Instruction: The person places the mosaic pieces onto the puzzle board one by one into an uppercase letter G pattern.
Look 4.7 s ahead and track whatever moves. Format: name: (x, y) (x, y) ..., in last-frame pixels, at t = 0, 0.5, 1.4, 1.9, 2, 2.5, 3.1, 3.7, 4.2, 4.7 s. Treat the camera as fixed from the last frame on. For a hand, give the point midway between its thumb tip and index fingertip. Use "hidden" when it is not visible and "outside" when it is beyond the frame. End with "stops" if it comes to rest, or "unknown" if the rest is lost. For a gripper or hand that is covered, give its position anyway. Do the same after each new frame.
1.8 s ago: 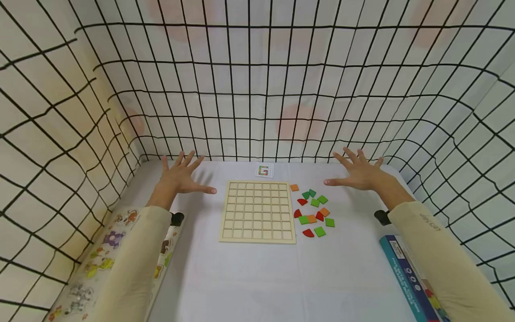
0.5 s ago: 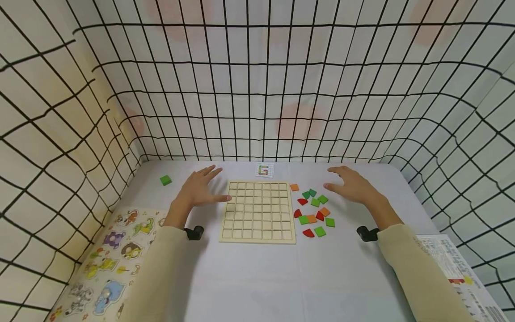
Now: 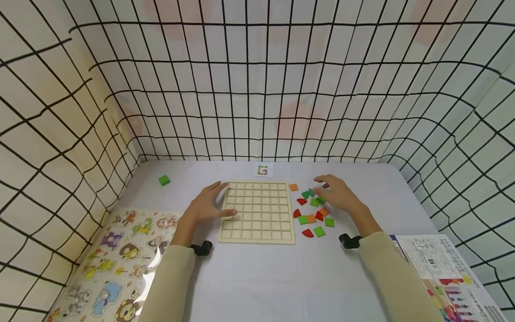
dark green quarter-circle tile: (311, 192) (311, 192) (309, 193) (305, 189) (301, 188) (271, 191) (245, 191) stops
left hand: (235, 197) (238, 206) (237, 208) unknown
right hand: (317, 185) (315, 188) (314, 193) (310, 189) (306, 188) (277, 191) (251, 191) (246, 191) (247, 190) (263, 190)

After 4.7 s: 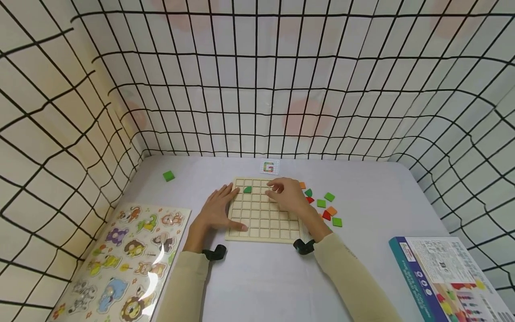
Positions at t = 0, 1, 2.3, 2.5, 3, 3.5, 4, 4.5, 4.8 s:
light green square tile: (329, 197) (330, 197) (327, 194) (321, 190) (301, 187) (278, 187) (262, 189) (257, 189) (256, 190)
right hand: (270, 189) (329, 196) (333, 195) (327, 191) (306, 189) (284, 188) (268, 189) (263, 189) (261, 189)

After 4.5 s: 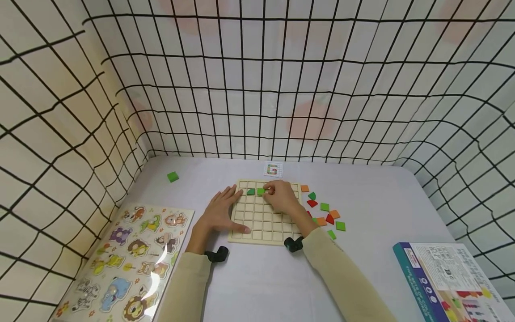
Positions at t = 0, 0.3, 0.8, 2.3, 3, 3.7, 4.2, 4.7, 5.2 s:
orange square tile: (305, 189) (305, 189) (305, 189) (305, 189) (306, 188) (306, 189) (293, 188) (280, 188) (271, 191)
right hand: (266, 191) (265, 191) (266, 191) (308, 189) (312, 189) (310, 189) (298, 189) (284, 189) (275, 191)

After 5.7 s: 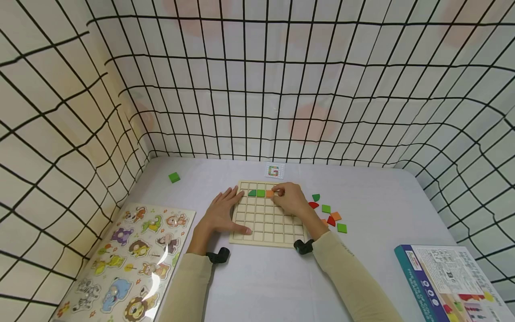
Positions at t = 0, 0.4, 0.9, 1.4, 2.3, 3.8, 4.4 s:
dark green quarter-circle tile: (316, 197) (316, 197) hidden hidden (321, 195) (294, 191) (279, 192)
right hand: (275, 193) (276, 192) (296, 191) (317, 193) (325, 195) (298, 192) (281, 193)

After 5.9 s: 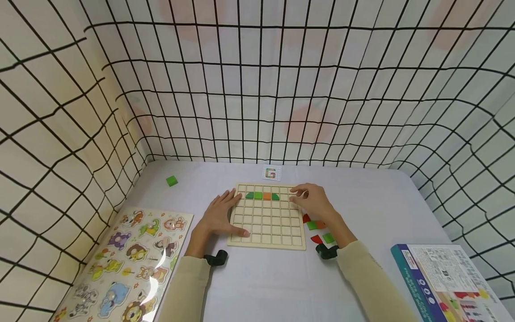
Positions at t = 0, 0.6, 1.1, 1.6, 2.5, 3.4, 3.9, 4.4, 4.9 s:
light green square tile: (322, 210) (322, 210) (322, 210) (323, 209) (310, 199) (270, 200) (256, 201) (249, 202) (249, 202)
right hand: (294, 195) (319, 203) (328, 208) (328, 210) (315, 201) (274, 200) (261, 201) (254, 202) (254, 201)

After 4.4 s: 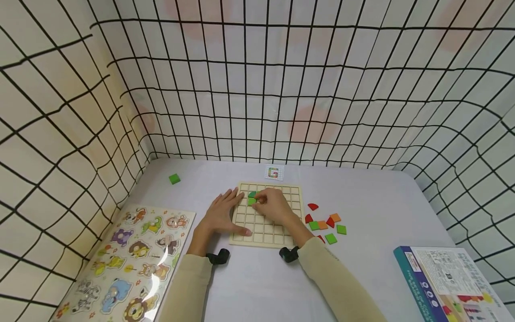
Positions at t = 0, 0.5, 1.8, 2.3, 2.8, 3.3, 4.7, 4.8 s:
orange square tile: (336, 217) (336, 217) (336, 217) (336, 217) (335, 217) (334, 216) (283, 208) (279, 208)
right hand: (257, 201) (256, 201) (320, 204) (338, 211) (341, 216) (340, 216) (288, 209) (284, 209)

